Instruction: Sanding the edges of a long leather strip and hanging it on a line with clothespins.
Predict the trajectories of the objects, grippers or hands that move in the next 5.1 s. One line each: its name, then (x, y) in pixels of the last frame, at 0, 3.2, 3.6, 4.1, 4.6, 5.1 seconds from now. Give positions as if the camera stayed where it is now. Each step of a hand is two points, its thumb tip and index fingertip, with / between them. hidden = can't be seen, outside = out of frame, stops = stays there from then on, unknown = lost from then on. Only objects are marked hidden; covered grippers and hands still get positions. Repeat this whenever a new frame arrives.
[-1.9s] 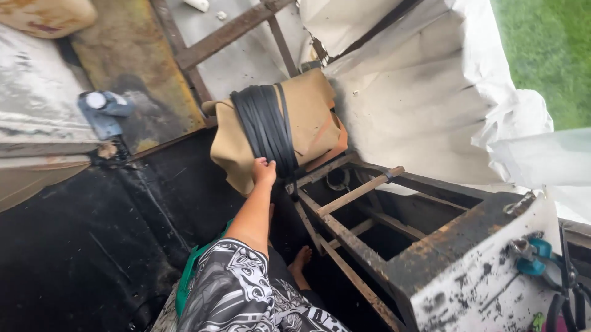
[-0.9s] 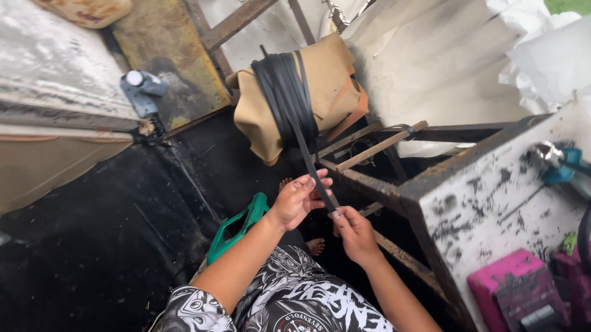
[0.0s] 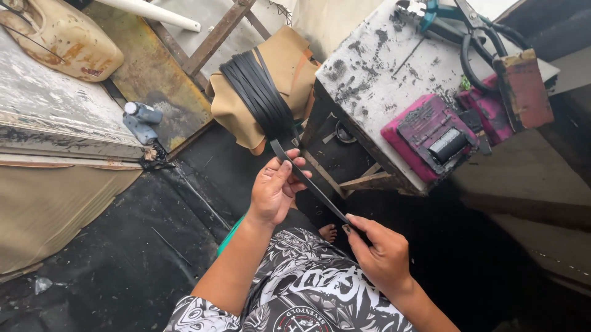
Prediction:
long black leather strip: (319, 194) (319, 87) (437, 43) (361, 84) (348, 100) (370, 81)
reddish-brown sanding block: (524, 89) (524, 89) (524, 89) (522, 93) (520, 97) (355, 108)
left hand: (288, 163)/(297, 152) outside (346, 76)/(383, 94) (319, 122)/(327, 113) (311, 130)/(326, 115) (306, 140)/(324, 121)
right hand: (348, 230)/(350, 217) (277, 225)/(280, 229) outside (496, 9)/(508, 7) (513, 124)/(548, 97) (342, 140)/(369, 114)

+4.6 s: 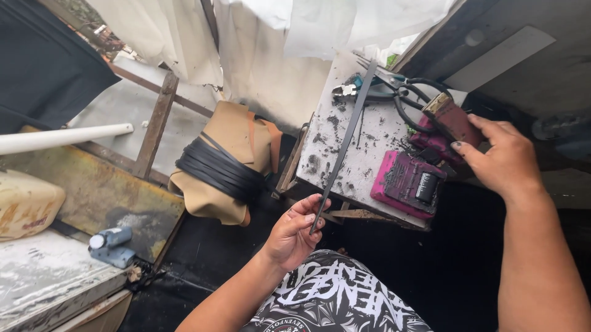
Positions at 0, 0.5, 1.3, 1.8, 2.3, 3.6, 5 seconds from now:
long black leather strip: (331, 180) (343, 160) (336, 174) (326, 203) (326, 208) (328, 199) (331, 197)
reddish-brown sanding block: (452, 121) (347, 195) (337, 205) (314, 246) (310, 272) (328, 254) (337, 252)
left hand: (315, 219)/(319, 198) (317, 232)/(320, 205) (309, 251)/(315, 218) (309, 250)/(314, 223) (311, 251)/(319, 216) (315, 240)/(318, 219) (309, 256)/(303, 236)
right hand: (460, 147)/(472, 118) (353, 228)/(366, 202) (344, 238)/(352, 218) (339, 258)/(341, 241) (339, 271)/(340, 252) (345, 267)/(349, 248) (352, 255)/(356, 240)

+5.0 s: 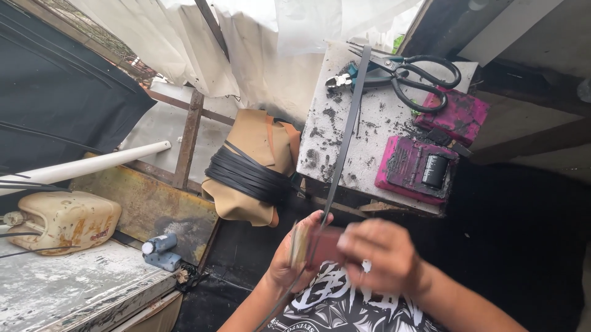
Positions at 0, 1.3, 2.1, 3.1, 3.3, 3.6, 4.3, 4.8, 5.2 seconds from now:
long black leather strip: (332, 192) (336, 197) (335, 196) (309, 181) (319, 199) (353, 213) (357, 232) (351, 215) (346, 241)
reddish-brown sanding block: (323, 246) (322, 259) (327, 234) (323, 218) (343, 231) (387, 220) (381, 220) (355, 254) (362, 219)
left hand: (313, 252)/(309, 233) (314, 251)/(327, 218) (317, 252)/(327, 217) (297, 213)/(305, 183) (306, 224)/(312, 207) (343, 251)/(345, 228) (349, 265)/(351, 230) (338, 265)/(345, 233) (336, 268)/(347, 233)
right hand: (349, 248)/(349, 233) (352, 256)/(351, 240) (352, 246)/(352, 229) (340, 242)/(343, 218) (363, 255)/(363, 229) (421, 229)/(395, 232) (395, 252)/(400, 233) (384, 264)/(381, 249) (382, 250)/(377, 238)

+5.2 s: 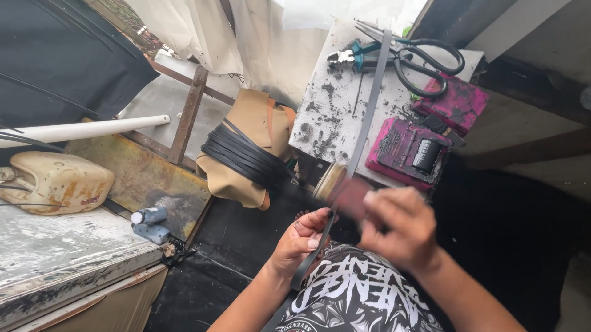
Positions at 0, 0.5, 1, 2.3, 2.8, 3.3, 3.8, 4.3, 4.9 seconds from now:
long black leather strip: (331, 219) (341, 195) (342, 189) (342, 190) (335, 206) (341, 197) (342, 195) (319, 194) (327, 185)
reddish-brown sanding block: (347, 194) (337, 221) (347, 207) (345, 215) (359, 194) (331, 252) (343, 224) (359, 188) (386, 184)
left hand: (317, 244)/(332, 213) (315, 247)/(330, 219) (320, 233)/(332, 204) (320, 238)/(332, 205) (317, 234)/(327, 217) (322, 247)/(333, 204) (319, 260)/(332, 215) (308, 213)/(312, 197) (313, 209)/(317, 193)
right hand: (363, 227)/(359, 213) (362, 239)/(363, 222) (365, 231)/(369, 212) (367, 232)/(369, 216) (370, 219)/(377, 198) (356, 251)/(359, 235) (360, 248)/(363, 230) (371, 216)/(380, 192) (389, 216)/(403, 189)

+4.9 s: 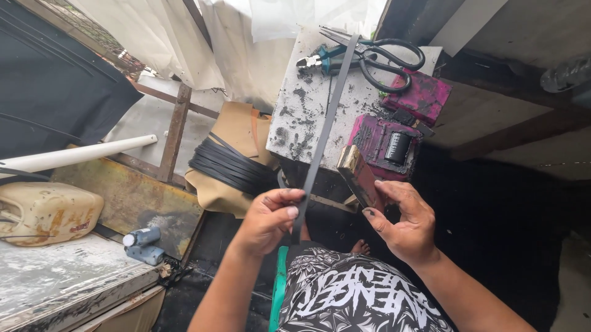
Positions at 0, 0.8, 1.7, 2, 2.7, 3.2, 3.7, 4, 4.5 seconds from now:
long black leather strip: (307, 187) (328, 220) (320, 201) (315, 196) (311, 185) (307, 196) (308, 180) (310, 182) (313, 178)
reddish-brown sanding block: (361, 180) (348, 201) (297, 249) (291, 247) (284, 226) (323, 177) (307, 188) (316, 188) (313, 194)
left hand: (296, 212)/(299, 196) (319, 241)/(328, 212) (302, 225)/(312, 211) (287, 230)/(308, 205) (289, 218)/(303, 200) (280, 232)/(298, 205) (282, 219)/(300, 192) (283, 222)/(301, 194) (280, 226)/(301, 198)
right hand: (367, 210)/(378, 183) (360, 234)/(362, 221) (322, 254)/(322, 238) (316, 249)/(316, 234) (306, 243)/(308, 223) (327, 206)/(332, 188) (314, 218)/(318, 203) (321, 220)/(325, 204) (327, 217)/(329, 200)

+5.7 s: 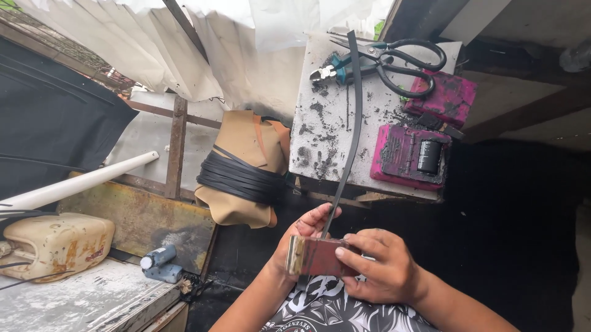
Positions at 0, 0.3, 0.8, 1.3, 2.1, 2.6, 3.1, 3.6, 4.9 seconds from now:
long black leather strip: (336, 200) (338, 196) (334, 212) (336, 199) (334, 214) (338, 196) (332, 215) (337, 197) (327, 226)
reddish-brown sanding block: (319, 257) (330, 232) (355, 194) (333, 228) (354, 194) (349, 200) (355, 195) (334, 224) (345, 202)
left hand: (310, 234)/(330, 208) (322, 224)/(329, 218) (321, 241)/(333, 207) (317, 239)/(326, 218) (324, 236)/(332, 214) (320, 245)/(330, 212) (321, 238)/(330, 205) (319, 238)/(331, 212) (323, 229)/(325, 218)
right hand: (348, 256)/(346, 241) (349, 250)/(352, 228) (364, 223)/(370, 204) (359, 234)/(358, 219) (363, 226)/(367, 210) (368, 222)/(368, 205) (367, 222)/(371, 202) (361, 231)/(360, 215) (362, 224)/(366, 204)

